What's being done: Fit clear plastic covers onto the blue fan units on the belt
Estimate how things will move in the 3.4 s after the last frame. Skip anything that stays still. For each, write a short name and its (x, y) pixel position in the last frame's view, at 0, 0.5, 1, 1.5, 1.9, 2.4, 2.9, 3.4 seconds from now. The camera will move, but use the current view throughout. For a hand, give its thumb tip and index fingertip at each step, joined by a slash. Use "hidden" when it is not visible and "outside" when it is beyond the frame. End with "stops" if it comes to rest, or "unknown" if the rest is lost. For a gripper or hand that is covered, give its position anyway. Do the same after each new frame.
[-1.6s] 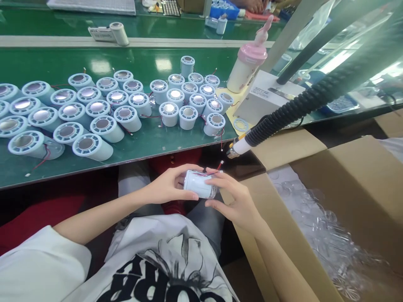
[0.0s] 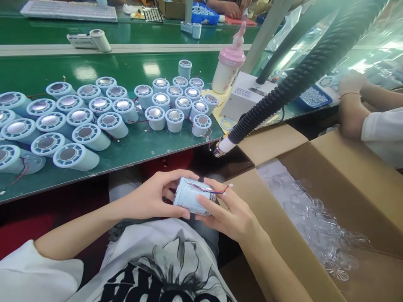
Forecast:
blue fan unit: (192, 196) (190, 203) (191, 199) (189, 200) (188, 205) stops
clear plastic cover: (200, 199) (198, 205) (198, 201) (196, 203) (195, 206) (193, 208) stops
left hand: (191, 218)/(201, 182) (188, 225)/(200, 187) (187, 222)/(198, 179) (185, 225)/(197, 181) (181, 231)/(199, 184) (177, 233)/(198, 187) (174, 238)/(198, 189) (175, 236)/(196, 185)
right hand: (199, 212)/(195, 201) (198, 219)/(193, 211) (198, 221)/(203, 194) (197, 224)/(202, 196) (199, 225)/(202, 195) (203, 210)/(201, 195) (202, 193)/(197, 202) (201, 184)/(184, 217)

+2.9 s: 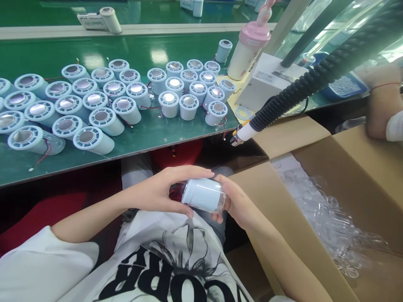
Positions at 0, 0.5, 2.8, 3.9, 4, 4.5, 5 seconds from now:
blue fan unit: hidden hidden (205, 178) (199, 184) (201, 181) (201, 185) (203, 188)
left hand: (190, 220)/(216, 175) (192, 218)/(213, 171) (208, 161)/(211, 170) (197, 200)/(209, 171) (199, 194)/(208, 168) (198, 203)/(210, 166) (196, 209)/(212, 170)
right hand: (220, 179)/(211, 189) (217, 171)/(198, 202) (322, 227)/(335, 238) (217, 170)/(218, 181) (217, 174)/(215, 179) (212, 202)/(213, 177) (218, 198)/(215, 177)

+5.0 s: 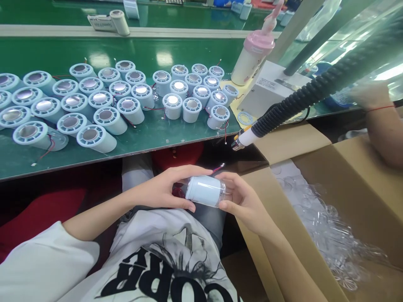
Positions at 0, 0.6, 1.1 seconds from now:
right hand: (218, 202)/(215, 180) (222, 179)/(214, 189) (220, 171)/(210, 210)

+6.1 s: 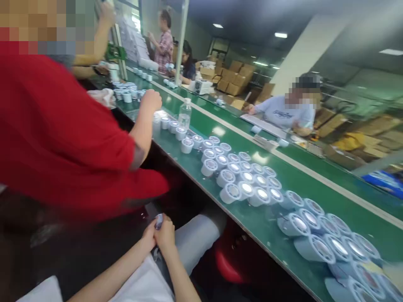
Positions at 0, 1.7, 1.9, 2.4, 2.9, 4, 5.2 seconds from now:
blue fan unit: (230, 194) (225, 185) (213, 208) (224, 256) (235, 268) (243, 286) (244, 289)
clear plastic cover: hidden hidden (261, 286) (264, 281) (263, 273) (278, 291) (279, 295)

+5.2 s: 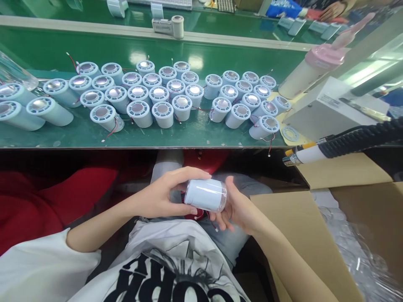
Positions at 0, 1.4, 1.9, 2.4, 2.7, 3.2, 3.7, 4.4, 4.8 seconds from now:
blue fan unit: (162, 114) (162, 114) (162, 114) (184, 143) (195, 192) (208, 184) (215, 187) (219, 192) (220, 195)
clear plastic cover: hidden hidden hidden (281, 205) (224, 176) (227, 184) (222, 188) (226, 194) (227, 196)
right hand: (227, 174)/(207, 206) (381, 224)/(381, 224) unknown

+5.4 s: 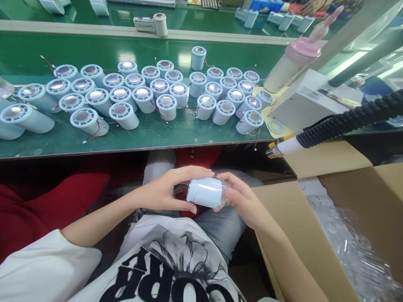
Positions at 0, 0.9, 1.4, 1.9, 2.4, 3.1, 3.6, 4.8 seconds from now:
blue fan unit: (205, 193) (206, 190) (208, 191) (207, 195) (205, 195) (215, 178) (259, 154) (216, 157)
clear plastic cover: (212, 194) (212, 191) (213, 192) (215, 197) (213, 198) (232, 184) (266, 161) (235, 157)
left hand: (196, 215)/(215, 175) (200, 209)/(213, 174) (200, 213)/(215, 170) (195, 218)/(215, 175) (194, 217)/(210, 176) (208, 194)/(218, 162) (252, 161)/(267, 145) (211, 164)/(234, 148)
right hand: (222, 186)/(216, 182) (222, 177)/(210, 195) (213, 213)/(220, 177) (214, 215)/(224, 184) (212, 217)/(221, 183) (232, 198)/(241, 174) (263, 169)/(268, 155) (247, 158)/(236, 153)

